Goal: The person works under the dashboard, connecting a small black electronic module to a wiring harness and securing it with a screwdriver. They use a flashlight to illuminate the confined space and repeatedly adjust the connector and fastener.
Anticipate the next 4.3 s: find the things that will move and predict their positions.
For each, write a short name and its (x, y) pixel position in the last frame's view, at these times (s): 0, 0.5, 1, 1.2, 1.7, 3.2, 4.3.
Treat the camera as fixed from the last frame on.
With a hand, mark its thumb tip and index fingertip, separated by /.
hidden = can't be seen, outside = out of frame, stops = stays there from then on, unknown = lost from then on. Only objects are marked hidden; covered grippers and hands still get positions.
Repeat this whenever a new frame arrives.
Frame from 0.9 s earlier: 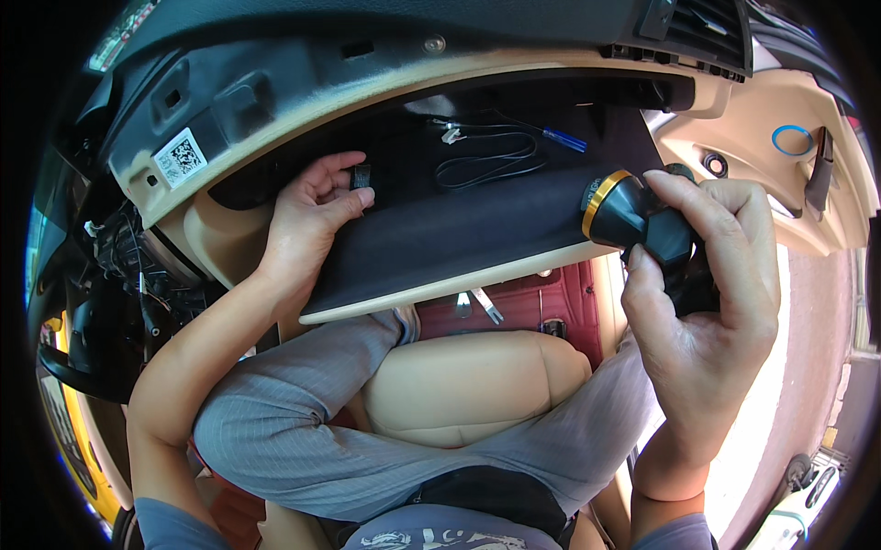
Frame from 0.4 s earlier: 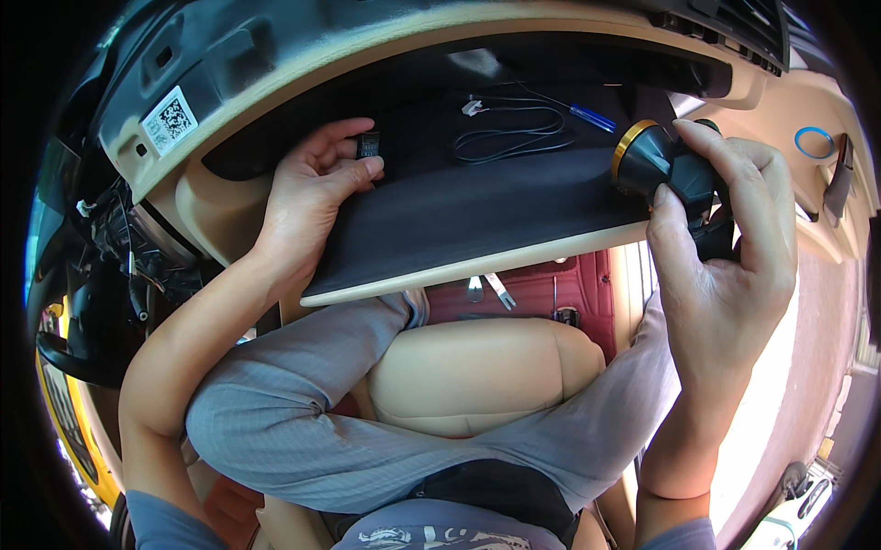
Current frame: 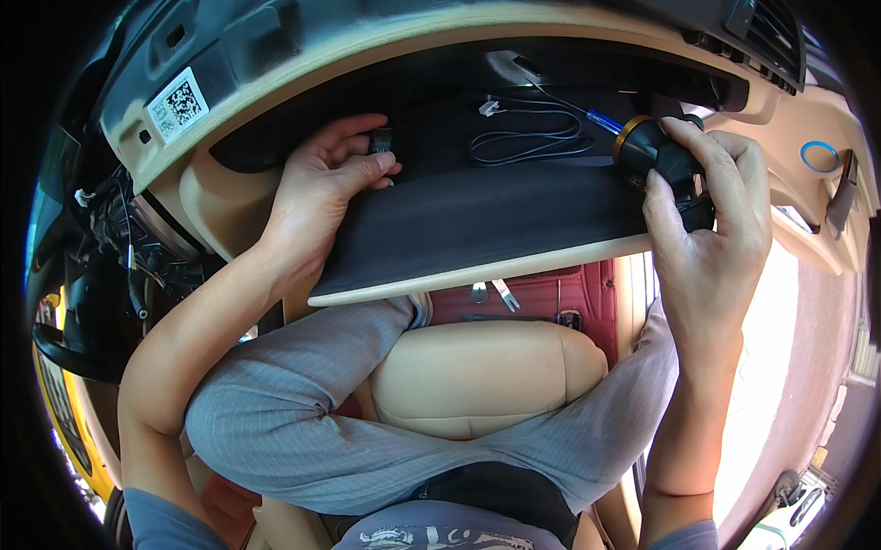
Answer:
black headlamp with gold rim: (655, 154) (647, 163) (643, 164) stops
small black electronic module: (381, 140) (384, 145) (381, 146) (381, 146) (407, 146) (409, 160) (429, 183)
left hand: (389, 158)/(385, 121) (392, 162)/(390, 125) (390, 162)/(388, 124) (388, 159)/(391, 124) (408, 164)/(414, 127) (410, 186)/(407, 141) (424, 198)/(423, 175)
right hand: (668, 184)/(675, 135) (658, 215)/(666, 166) (658, 218)/(674, 149) (664, 180)/(667, 111) (510, 75)/(517, 81) (475, 183)/(473, 176) (477, 191)/(478, 185)

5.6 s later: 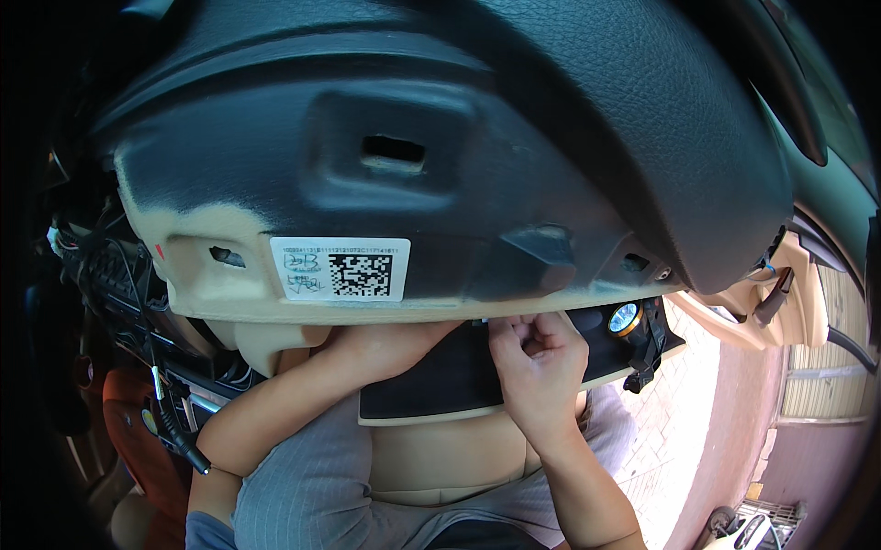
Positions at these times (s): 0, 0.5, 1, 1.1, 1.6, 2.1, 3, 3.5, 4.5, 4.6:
left hand: (467, 307)/(460, 285) (462, 310)/(458, 293) (460, 309)/(457, 286) (455, 308)/(458, 286) (462, 313)/(469, 297) (465, 314)/(472, 296) (457, 312)/(465, 292) (459, 313)/(466, 309) (448, 311)/(452, 304) (448, 311)/(452, 304)
right hand: (495, 320)/(502, 326) (495, 315)/(491, 320) (486, 311)/(492, 323) (487, 311)/(494, 319) (488, 310)/(487, 295) (489, 309)/(488, 298) (485, 308)/(485, 296) (486, 308)/(485, 291) (487, 312)/(488, 303) (489, 313)/(488, 304)

